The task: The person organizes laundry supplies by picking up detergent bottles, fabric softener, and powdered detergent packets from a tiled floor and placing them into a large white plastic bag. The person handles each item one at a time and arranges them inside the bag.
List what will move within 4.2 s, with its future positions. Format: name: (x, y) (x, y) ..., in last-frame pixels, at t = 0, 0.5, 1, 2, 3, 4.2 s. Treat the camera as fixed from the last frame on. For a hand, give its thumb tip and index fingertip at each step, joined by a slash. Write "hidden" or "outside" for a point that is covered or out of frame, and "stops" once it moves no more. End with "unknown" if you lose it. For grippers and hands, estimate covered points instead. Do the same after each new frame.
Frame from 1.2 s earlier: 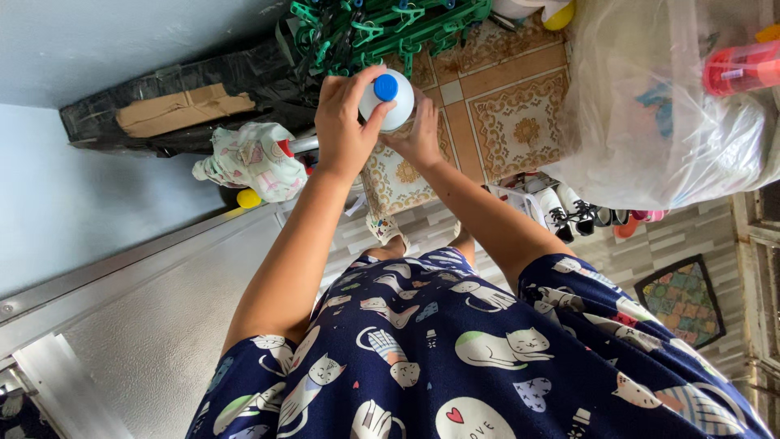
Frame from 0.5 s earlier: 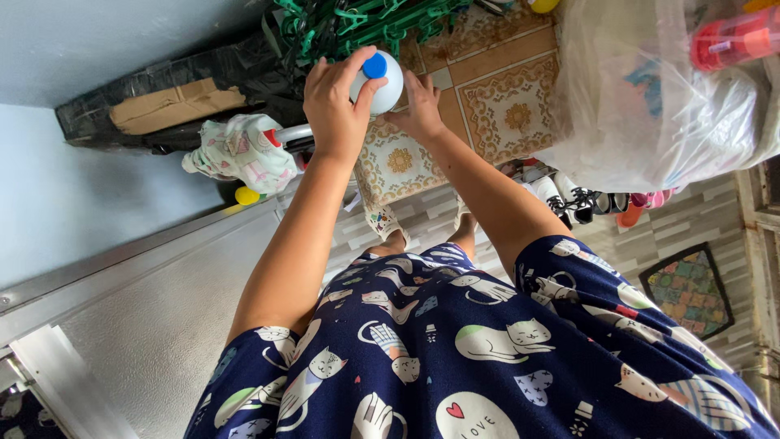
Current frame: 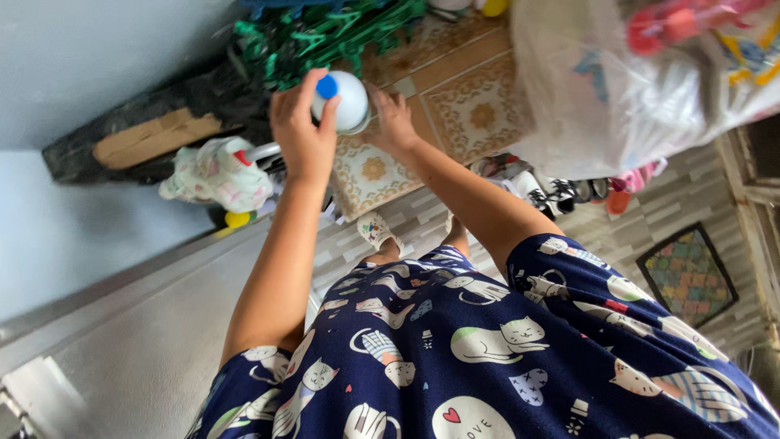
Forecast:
white bottle with blue cap: (341, 101) (402, 101) stops
left hand: (338, 99)/(324, 75) (479, 93)/(481, 51) (690, 79)/(733, 37) outside outside outside
right hand: (363, 141)/(368, 85) (490, 162)/(490, 130) (634, 142)/(641, 114) outside outside (720, 220)/outside

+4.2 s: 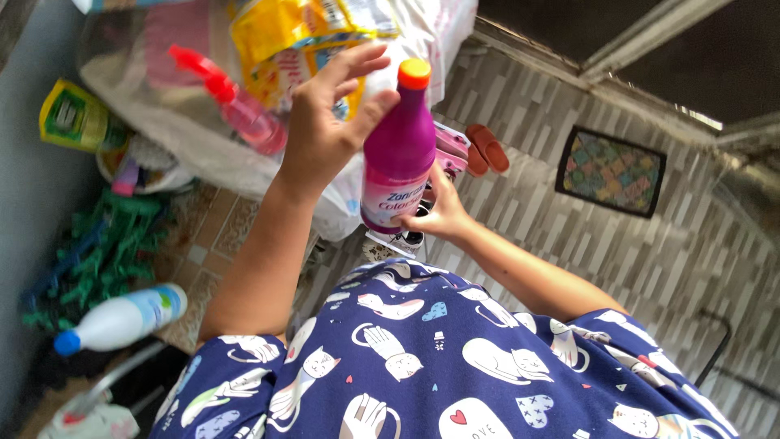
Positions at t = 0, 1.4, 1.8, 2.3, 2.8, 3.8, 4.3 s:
purple Zonrox ColorSafe bottle with orange cap: (399, 152) (308, 228) (333, 203) (342, 190) (346, 203) (339, 218) (326, 202)
left hand: (391, 100)/(377, 50) (216, 184)/(217, 190) (250, 168)/(249, 164) unknown
right hand: (400, 220)/(413, 149) (398, 249)/(390, 236) (415, 225)/(409, 219) (419, 203)/(410, 200) (415, 213)/(396, 205) (371, 205)/(357, 248) (412, 169)/(368, 187)

